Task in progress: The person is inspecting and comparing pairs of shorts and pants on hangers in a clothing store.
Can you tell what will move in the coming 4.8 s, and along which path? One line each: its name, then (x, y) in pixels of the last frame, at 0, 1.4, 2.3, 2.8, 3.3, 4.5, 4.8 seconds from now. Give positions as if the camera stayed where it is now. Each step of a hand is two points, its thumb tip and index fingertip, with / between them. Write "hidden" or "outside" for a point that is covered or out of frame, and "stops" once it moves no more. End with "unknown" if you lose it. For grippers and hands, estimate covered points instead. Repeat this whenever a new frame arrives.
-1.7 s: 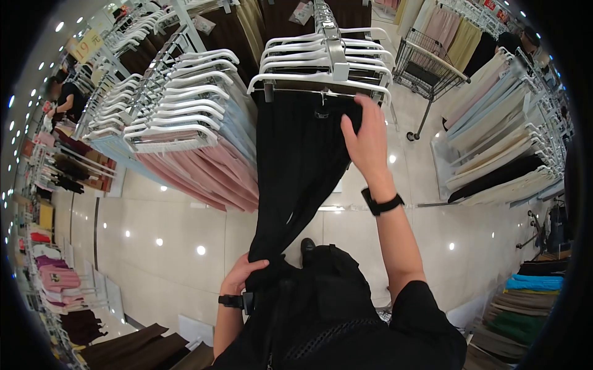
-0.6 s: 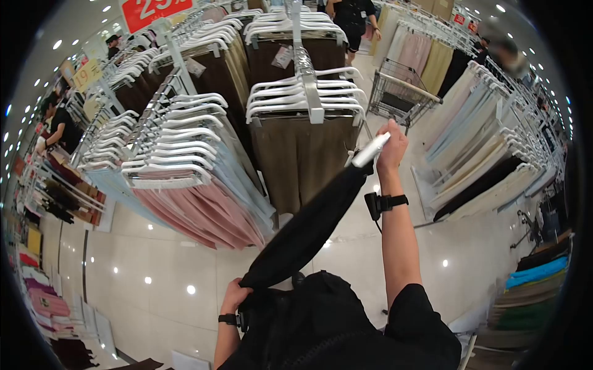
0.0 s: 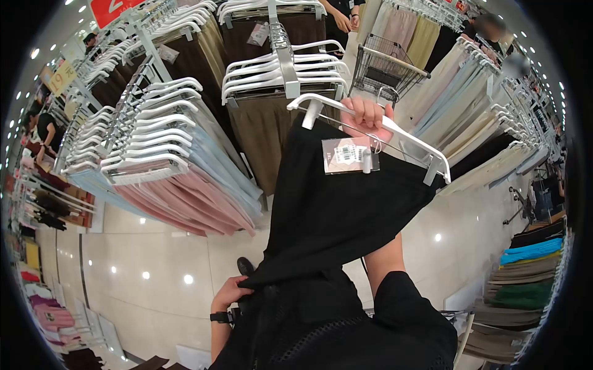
black drawstring pants: (341, 205) (290, 183) (295, 175) (306, 181) (302, 192) (244, 246) (260, 236)
white plastic clip hanger: (372, 121) (295, 117) (288, 132) (290, 135) (281, 123) stops
left hand: (253, 290)/(255, 281) (259, 178)/(264, 176) (255, 192)/(261, 192) (273, 201)/(274, 196) (281, 211)/(278, 200) (240, 246)/(238, 232) (249, 251)/(248, 233)
right hand: (391, 102)/(378, 124) (296, 95)/(305, 110) (237, 171)/(245, 156) (235, 161)/(241, 159) (248, 174)/(251, 154) (307, 184)/(310, 173) (292, 208)/(278, 210)

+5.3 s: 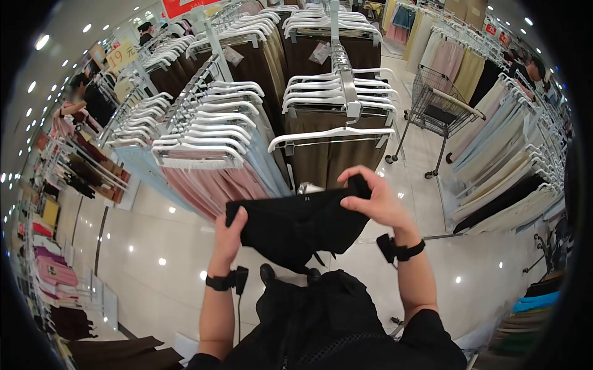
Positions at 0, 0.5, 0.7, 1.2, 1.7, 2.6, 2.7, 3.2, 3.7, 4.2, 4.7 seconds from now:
black drawstring pants: (298, 227) (315, 175) (317, 152) (314, 147) (314, 160) (308, 176) (307, 176) (296, 186) (302, 170) (316, 233) (314, 242)
left hand: (242, 205)/(250, 209) (240, 126)/(235, 130) (240, 79)/(240, 94) (228, 75)/(236, 88) (188, 100)/(193, 100) (214, 127)/(228, 135) (214, 130)/(229, 138) (224, 137)/(239, 135) (275, 143)/(300, 143) (320, 208)/(319, 200) (315, 221)/(314, 218)
right hand: (343, 199)/(343, 180) (380, 126)/(380, 111) (389, 83)/(386, 72) (389, 77)/(384, 69) (415, 103)/(404, 86) (375, 116)/(371, 117) (378, 117)/(372, 117) (369, 181)/(362, 169) (332, 211)/(340, 184) (323, 206)/(325, 203) (343, 199)/(332, 221)

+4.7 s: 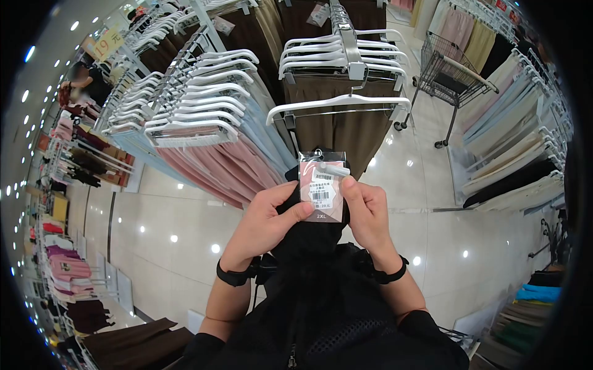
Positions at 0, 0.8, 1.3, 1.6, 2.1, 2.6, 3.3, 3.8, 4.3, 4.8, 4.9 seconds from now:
black drawstring pants: (313, 227) (317, 226) (319, 179) (322, 169) (320, 181) (332, 182) (332, 182) (331, 187) (337, 216) (345, 217) (343, 220)
left hand: (314, 203)/(313, 199) (319, 204)/(315, 200) (325, 205)/(324, 179) (342, 221)/(335, 177) (346, 214)/(316, 169) (306, 182)/(303, 156) (296, 187)/(293, 160) (300, 197)/(293, 167) (312, 247)/(321, 220) (311, 219)/(315, 191) (309, 214)/(318, 191)
right hand: (346, 177)/(335, 200) (361, 166)/(343, 203) (340, 179)/(333, 179) (332, 179)/(338, 169) (342, 186)/(332, 173) (376, 169)/(360, 165) (381, 179)/(362, 170) (379, 175)/(362, 172) (353, 173)/(341, 175) (352, 178)/(340, 182) (352, 176)/(342, 181)

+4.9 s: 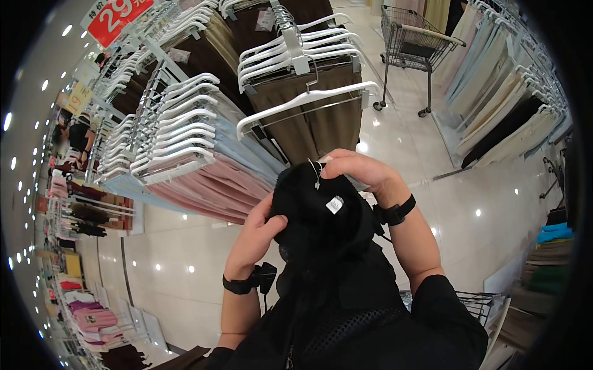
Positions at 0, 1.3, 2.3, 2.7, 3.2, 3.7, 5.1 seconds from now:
black drawstring pants: (324, 213) (295, 149) (278, 146) (308, 197) (309, 201) (309, 205) (299, 180)
left hand: (288, 215)/(294, 191) (201, 139)/(210, 132) (179, 118)/(191, 113) (230, 180)/(237, 185) (266, 215)/(261, 203) (237, 208)/(237, 199) (218, 176)/(234, 175)
right hand: (321, 168)/(315, 175) (354, 75)/(352, 76) (367, 111)/(381, 101) (366, 147)/(365, 151) (364, 154)/(362, 165) (367, 162)/(363, 170) (365, 128)/(358, 137)

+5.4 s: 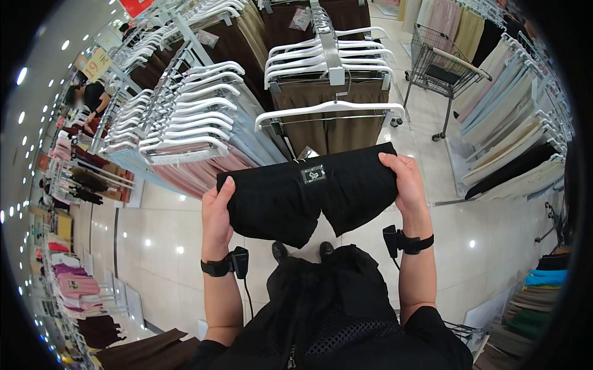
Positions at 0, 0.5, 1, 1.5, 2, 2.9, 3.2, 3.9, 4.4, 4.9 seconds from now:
black drawstring pants: (310, 192) (308, 195) (308, 197) (286, 204) (326, 195) (336, 190) (331, 191) (295, 196) (330, 199) (278, 251)
left hand: (229, 175)/(244, 176) (227, 176)/(244, 176) (228, 176)/(245, 174) (253, 175)/(267, 171) (323, 219)/(324, 190) (275, 169)/(293, 169) (265, 171)/(287, 172) (328, 218)/(341, 198) (311, 179)/(339, 155) (199, 221)/(221, 191)
right hand: (383, 151)/(374, 159) (382, 152)/(372, 159) (381, 154)/(371, 161) (337, 203)/(340, 173) (342, 178)/(331, 171) (393, 159)/(382, 157) (387, 163)/(378, 162) (295, 223)/(280, 199) (369, 206)/(347, 226) (350, 197)/(348, 194)

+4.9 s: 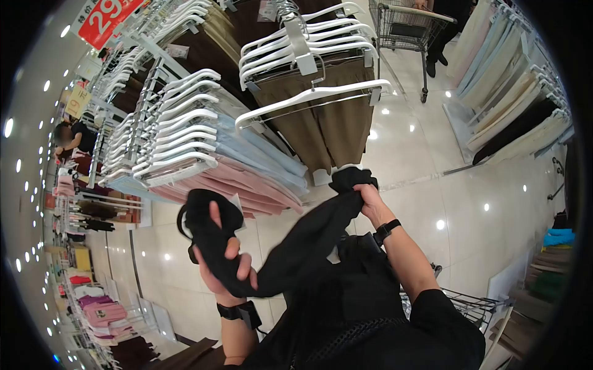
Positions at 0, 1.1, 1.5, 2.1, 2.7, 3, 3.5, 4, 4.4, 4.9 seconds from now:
black drawstring pants: (283, 254) (285, 204) (283, 209) (291, 218) (308, 235) (314, 228) (311, 213) (299, 202) (264, 199) (280, 202)
left hand: (193, 242)/(210, 208) (298, 235)/(293, 213) (301, 244)/(300, 227) (296, 250)/(297, 235) (311, 249)/(307, 222) (314, 241)/(309, 213) (320, 254)/(283, 189) (274, 208)/(274, 199) (208, 172)/(210, 168) (200, 176)/(215, 173)
right hand: (352, 184)/(349, 181) (337, 209)/(335, 186) (361, 186)/(331, 191) (332, 214)/(323, 194) (326, 214)/(312, 189) (324, 205)/(325, 200) (310, 186)/(325, 182) (310, 187)/(327, 181) (333, 181)/(332, 166) (343, 162)/(344, 154)

